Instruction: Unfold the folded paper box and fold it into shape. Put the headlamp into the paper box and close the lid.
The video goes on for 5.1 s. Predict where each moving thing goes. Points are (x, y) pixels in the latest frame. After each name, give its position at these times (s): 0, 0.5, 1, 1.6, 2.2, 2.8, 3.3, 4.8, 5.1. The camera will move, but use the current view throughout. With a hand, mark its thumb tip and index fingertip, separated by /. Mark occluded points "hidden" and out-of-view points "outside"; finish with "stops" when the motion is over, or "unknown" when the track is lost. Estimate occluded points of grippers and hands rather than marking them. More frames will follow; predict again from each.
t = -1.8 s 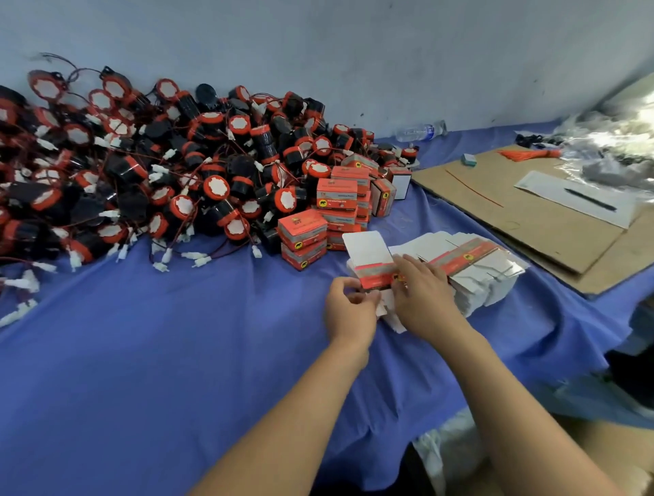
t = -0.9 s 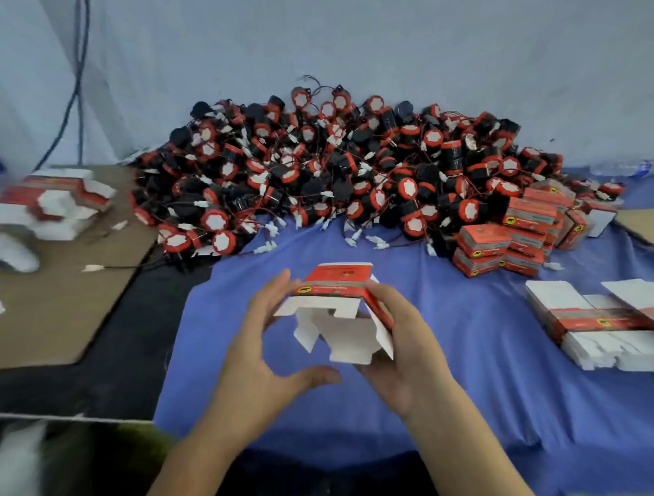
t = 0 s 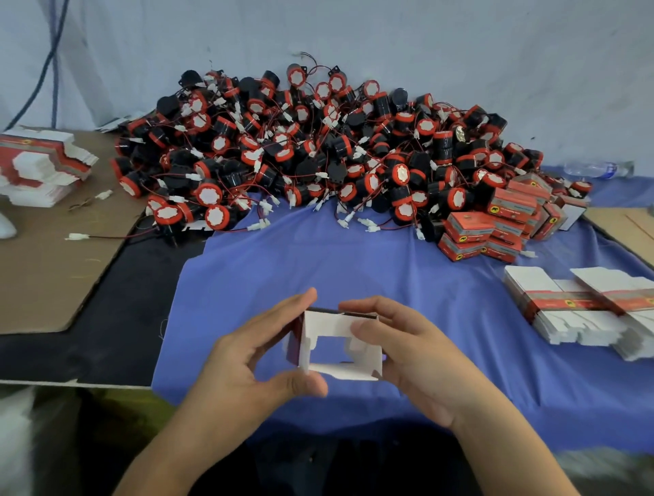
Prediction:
red and white paper box: (337, 344) (318, 342) (317, 332) (315, 327) (327, 335) (338, 330) (338, 286) (334, 316) (334, 316)
left hand: (327, 392)/(313, 293) (306, 349)/(296, 306) (305, 338)/(291, 289) (314, 331)/(293, 287) (316, 344)/(315, 306) (319, 335)/(316, 304) (324, 324)/(314, 281) (330, 223)/(338, 209) (355, 183)/(364, 165)
right hand: (355, 327)/(339, 311) (365, 325)/(344, 293) (351, 332)/(355, 333) (328, 339)/(337, 306) (329, 347)/(356, 309) (331, 350)/(383, 291) (332, 331)/(404, 244) (367, 229)/(372, 211) (357, 192)/(353, 192)

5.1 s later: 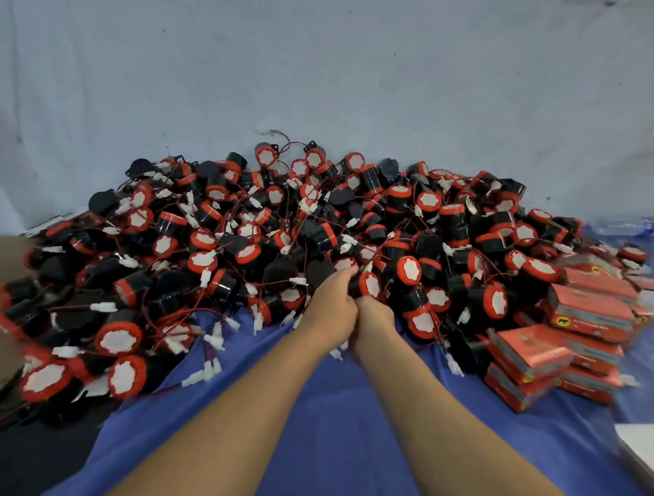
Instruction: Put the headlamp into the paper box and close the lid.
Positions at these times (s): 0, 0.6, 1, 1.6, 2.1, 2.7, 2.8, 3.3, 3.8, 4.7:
red and black headlamp: (366, 284) (321, 283) outside outside outside outside outside outside hidden hidden
left hand: (346, 294)/(356, 265) (372, 309)/(327, 258) outside outside outside outside outside outside outside outside
right hand: (351, 304)/(346, 301) (360, 304)/(357, 283) outside outside outside outside outside outside outside outside

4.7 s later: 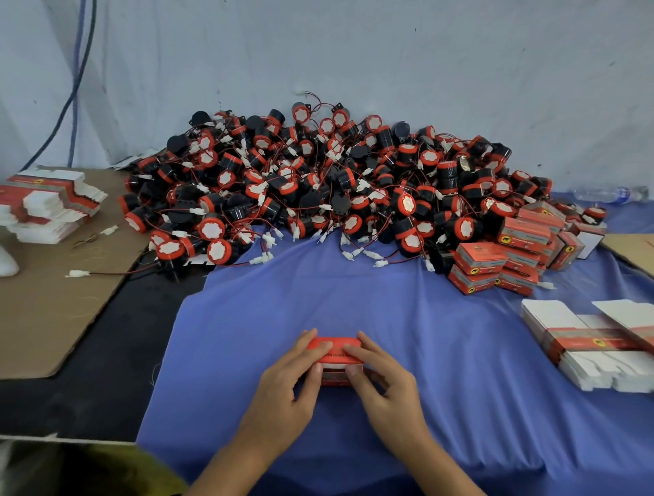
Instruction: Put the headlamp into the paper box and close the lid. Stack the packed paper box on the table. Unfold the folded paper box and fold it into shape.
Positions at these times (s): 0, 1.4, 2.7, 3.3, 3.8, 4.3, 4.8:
red and white paper box: (335, 360) (455, 261) (489, 238) stops
red and white paper box: (587, 340) (587, 340) (564, 335) (574, 318) (455, 312) (337, 373) (326, 410)
left hand: (319, 365)/(334, 341) (450, 280)/(459, 252) (549, 331)/(541, 336) (552, 305)/(553, 305) (428, 307)/(421, 292) (321, 410)/(312, 329) (325, 490)/(313, 350)
right hand: (350, 366)/(346, 342) (438, 306)/(456, 258) (594, 350)/(580, 316) (591, 347)/(581, 302) (440, 302)/(433, 297) (372, 328)/(360, 311) (352, 387)/(333, 363)

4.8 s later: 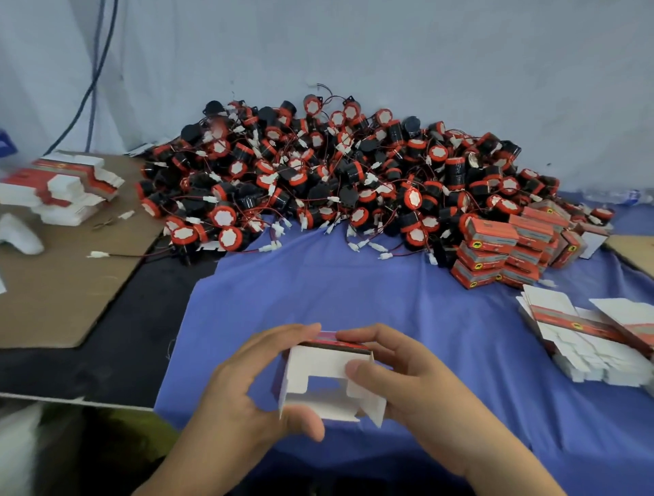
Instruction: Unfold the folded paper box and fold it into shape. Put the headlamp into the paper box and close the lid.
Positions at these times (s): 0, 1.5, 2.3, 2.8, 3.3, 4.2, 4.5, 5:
red and white paper box: (329, 378) (335, 363) (329, 377) (354, 362) (346, 315) (337, 363) stops
red and black headlamp: (348, 198) (348, 198) (348, 198) (348, 198) (348, 198) (348, 198) (346, 191) (336, 180)
left hand: (327, 441)/(319, 328) (323, 370)/(315, 334) (319, 381)/(318, 346) (324, 357)/(325, 336) (335, 352)/(318, 302) (335, 241)/(337, 225) (346, 197)/(345, 190) (350, 176)/(338, 177)
right hand: (353, 362)/(336, 341) (350, 375)/(372, 351) (321, 393)/(348, 349) (330, 405)/(396, 307) (377, 329)/(384, 300) (359, 251)/(363, 227) (349, 200)/(348, 194) (347, 198)/(353, 170)

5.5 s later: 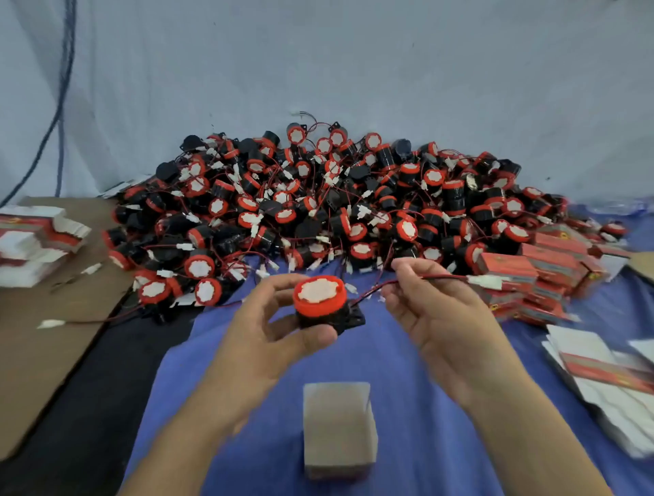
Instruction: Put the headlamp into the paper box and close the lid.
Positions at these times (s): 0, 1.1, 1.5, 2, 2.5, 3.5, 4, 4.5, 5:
red and white paper box: (339, 440) (332, 417) (340, 409) (343, 405) (341, 418) (342, 431) (340, 431) (335, 428) (341, 429)
red and black headlamp: (322, 304) (322, 449) (327, 449) (332, 448) (337, 448) hidden hidden hidden hidden
left hand: (335, 333)/(317, 283) (307, 477)/(336, 433) (318, 475)/(314, 433) (326, 480)/(303, 426) outside/(337, 490) (311, 477)/(319, 441) (322, 461)/(330, 424) (304, 484)/(320, 436) (317, 463)/(328, 422)
right hand: (402, 266)/(395, 264) (346, 417)/(336, 405) (305, 449)/(317, 474) (314, 440)/(317, 459) (332, 452)/(325, 438) (349, 459)/(352, 423) (347, 456)/(340, 422) (347, 488)/(342, 430) (379, 479)/(383, 452)

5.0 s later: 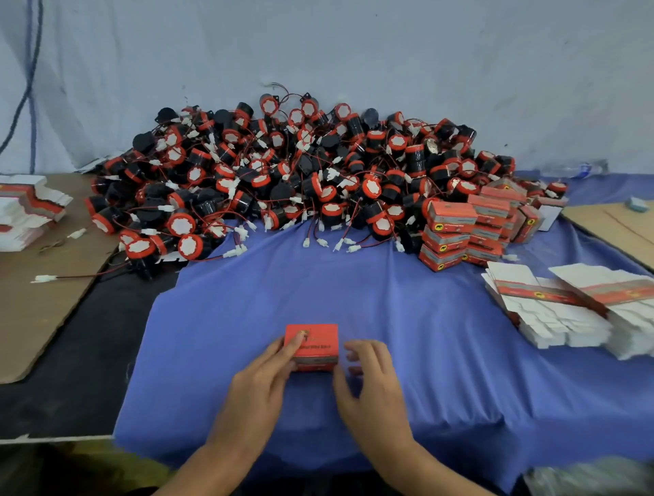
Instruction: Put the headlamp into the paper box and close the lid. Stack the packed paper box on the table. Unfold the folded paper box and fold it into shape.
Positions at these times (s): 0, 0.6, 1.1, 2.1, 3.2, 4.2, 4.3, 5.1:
red and white paper box: (312, 346) (444, 255) (457, 259) stops
red and white paper box: (535, 294) (535, 294) (535, 294) (531, 288) (273, 362) (262, 400) (261, 401) (235, 383)
left hand: (290, 364)/(297, 329) (427, 264)/(426, 260) (429, 280)/(446, 270) (501, 299)/(512, 297) (255, 380)/(233, 296) (192, 443)/(234, 338) (213, 421)/(237, 337) (220, 378)/(215, 336)
right hand: (339, 369)/(341, 346) (434, 282)/(460, 248) (436, 284)/(471, 256) (535, 297)/(551, 272) (277, 332)/(277, 314) (277, 386)/(267, 359) (271, 385)/(262, 358) (265, 405)/(272, 365)

